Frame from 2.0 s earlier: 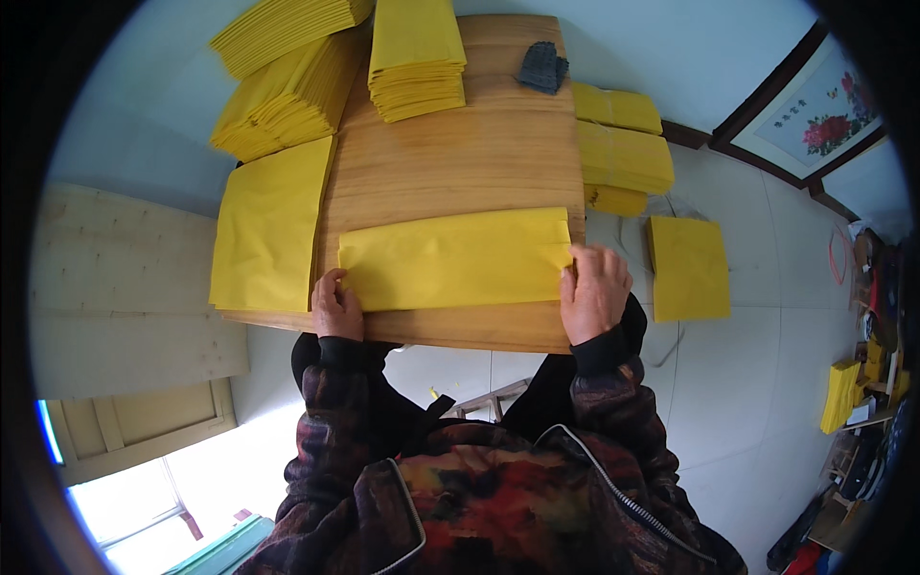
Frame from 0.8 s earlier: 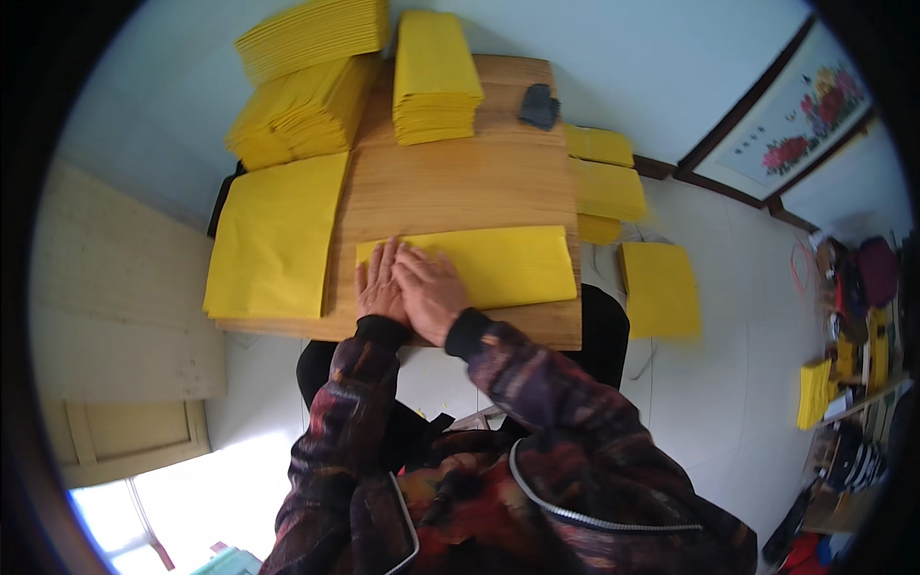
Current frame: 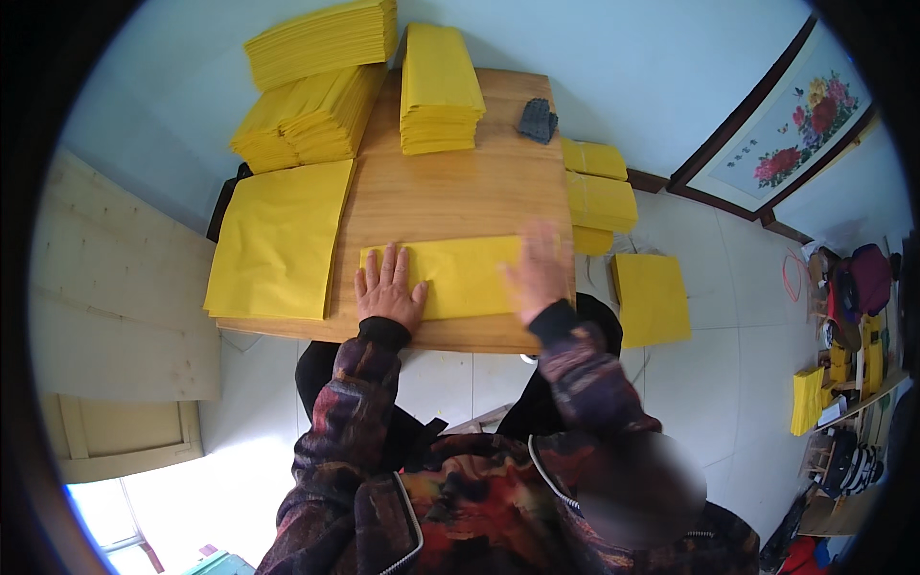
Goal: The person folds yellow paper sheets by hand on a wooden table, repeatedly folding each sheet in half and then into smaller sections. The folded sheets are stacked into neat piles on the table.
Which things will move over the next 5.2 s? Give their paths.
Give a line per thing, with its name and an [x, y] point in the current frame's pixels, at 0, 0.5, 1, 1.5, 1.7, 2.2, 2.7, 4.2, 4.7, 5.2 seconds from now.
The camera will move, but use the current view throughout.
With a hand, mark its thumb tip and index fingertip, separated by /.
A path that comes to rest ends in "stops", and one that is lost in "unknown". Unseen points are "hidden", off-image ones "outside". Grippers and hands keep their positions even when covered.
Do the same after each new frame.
left hand: [421, 285]/[400, 250] [420, 284]/[398, 251] [437, 285]/[418, 252] [423, 277]/[406, 239] [403, 277]/[391, 242] [390, 288]/[392, 258] [402, 288]/[395, 260] [407, 283]/[393, 254] [403, 280]/[391, 252] [445, 373]/[442, 339]
right hand: [494, 272]/[515, 231] [516, 271]/[535, 233] [497, 272]/[507, 236] [505, 271]/[511, 237] [497, 274]/[503, 238] [413, 324]/[412, 282] [414, 308]/[413, 273] [451, 283]/[460, 247] [540, 253]/[555, 225] [502, 339]/[503, 311]

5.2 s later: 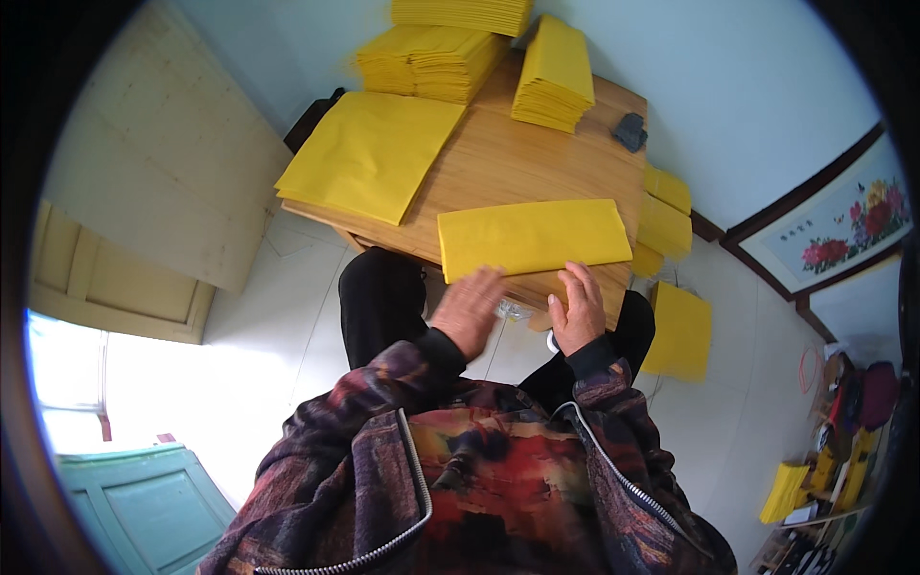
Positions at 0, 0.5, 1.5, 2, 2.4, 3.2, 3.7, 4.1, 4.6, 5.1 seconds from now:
folded yellow paper sheet: [533, 237] [529, 224] [535, 244] [547, 265] [560, 268] [569, 52] [559, 61] hidden hidden hidden
left hand: [490, 315]/[500, 281] [528, 297]/[527, 245] [470, 250]/[454, 233] [484, 276]/[477, 275] [530, 290]/[539, 272] [554, 56]/[549, 54] [540, 67]/[518, 49] [541, 66]/[538, 77] [519, 67]/[522, 78] [502, 65]/[508, 75]
right hand: [553, 298]/[562, 273] [559, 244]/[575, 214] [522, 335]/[523, 319] [535, 324]/[534, 316] [566, 324]/[573, 296] [588, 75]/[582, 69] [580, 78]/[591, 76] [581, 74]/[564, 80] [587, 111]/[579, 111] [556, 114]/[567, 103]

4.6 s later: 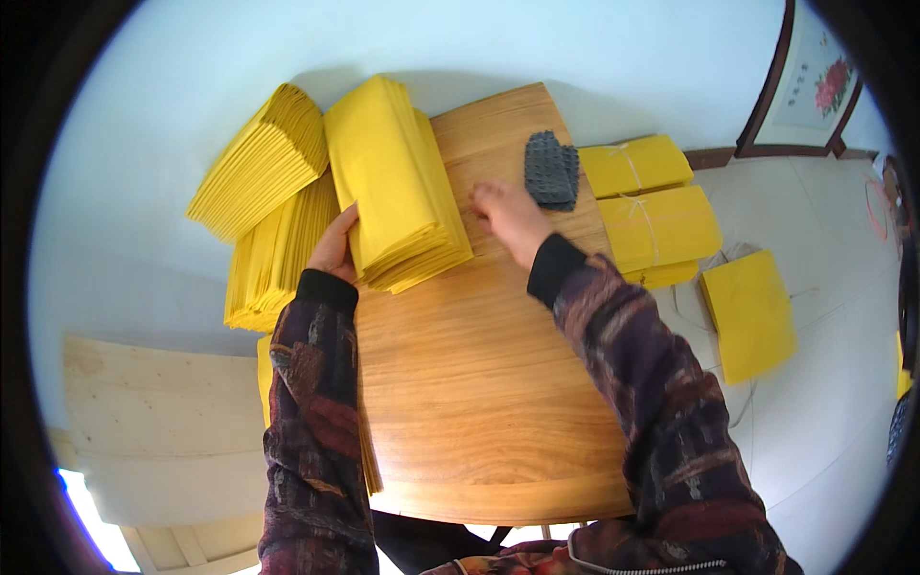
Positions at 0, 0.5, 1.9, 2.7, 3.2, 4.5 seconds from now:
stack of folded yellow paper sheets: [397, 187] [397, 178] [408, 172] stops
left hand: [357, 202]/[378, 202] [341, 216]/[362, 211] [355, 206]/[367, 189] [384, 189]/[360, 172] [393, 191]/[358, 174] [374, 216]/[349, 160]
right hand: [471, 190]/[467, 188] [429, 252]/[433, 216] [416, 270]/[422, 220] [408, 286]/[395, 234] [402, 295]/[387, 245] [402, 290]/[404, 237]

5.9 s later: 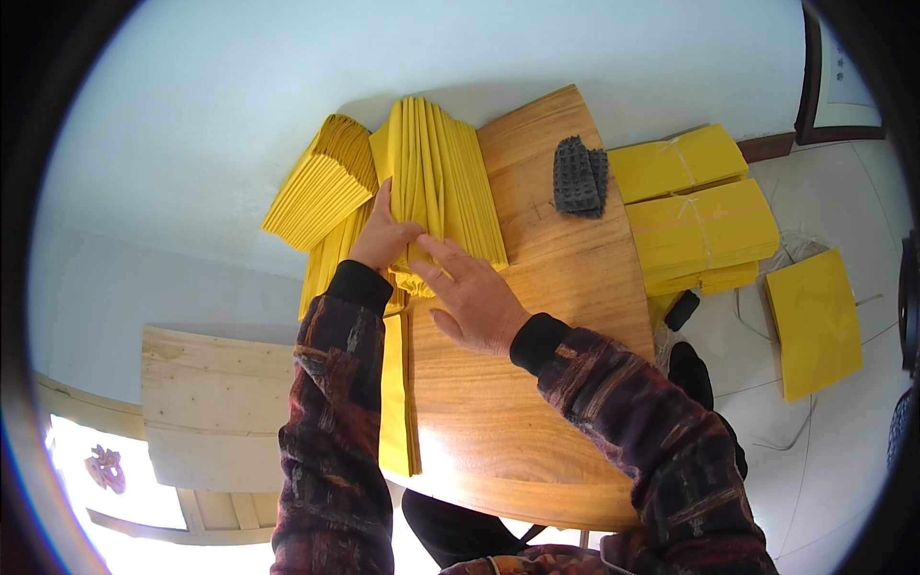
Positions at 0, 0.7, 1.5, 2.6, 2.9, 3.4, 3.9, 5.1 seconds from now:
left hand: [418, 229]/[394, 180] [425, 227]/[395, 177] [432, 225]/[393, 175] [444, 233]/[391, 173] [441, 232]/[395, 171] [435, 231]/[389, 173] [435, 232]/[389, 175] [442, 229]/[392, 172]
right hand: [434, 308]/[419, 264] [443, 298]/[440, 264] [438, 316]/[420, 272] [445, 306]/[429, 268] [465, 279]/[468, 249] [458, 293]/[464, 246] [451, 295]/[455, 246] [458, 265]/[460, 247]

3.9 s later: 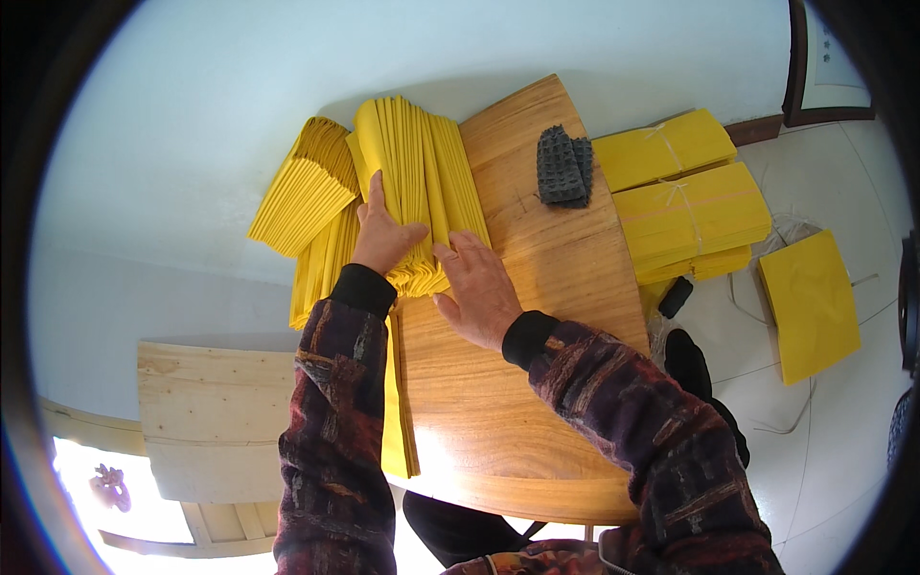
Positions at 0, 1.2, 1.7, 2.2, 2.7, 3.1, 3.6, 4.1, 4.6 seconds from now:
right hand: [439, 293]/[440, 243] [445, 263]/[446, 245] [434, 264]/[439, 241] [438, 262]/[444, 231] [451, 247]/[452, 227] [443, 254]/[447, 235] [441, 252]/[444, 232] [443, 250]/[449, 239] [439, 248]/[448, 240]

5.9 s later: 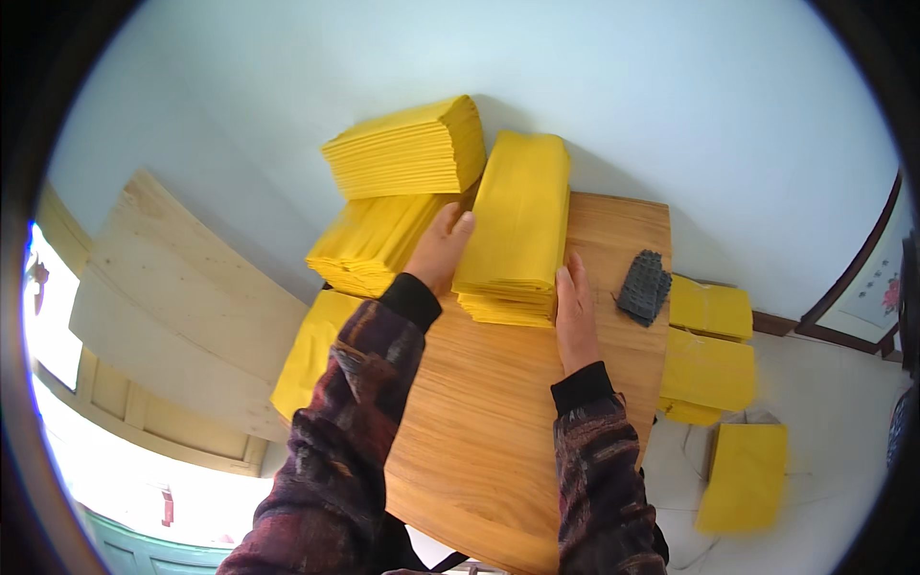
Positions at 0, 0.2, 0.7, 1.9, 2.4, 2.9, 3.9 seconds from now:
stack of folded yellow paper sheets: [515, 230] [520, 234] [526, 240] [530, 437] [528, 439] [538, 437] [528, 444]
left hand: [479, 216]/[469, 202] [462, 217]/[487, 231] [496, 229]/[519, 240] [494, 418]/[481, 376] [456, 340]/[486, 327] [493, 366]/[486, 333] [474, 372]/[460, 333]
right hand: [562, 273]/[570, 254] [581, 246]/[580, 232] [571, 232]/[547, 231] [578, 396]/[582, 366] [578, 343]/[556, 336] [540, 362]/[557, 335] [537, 370]/[548, 325]

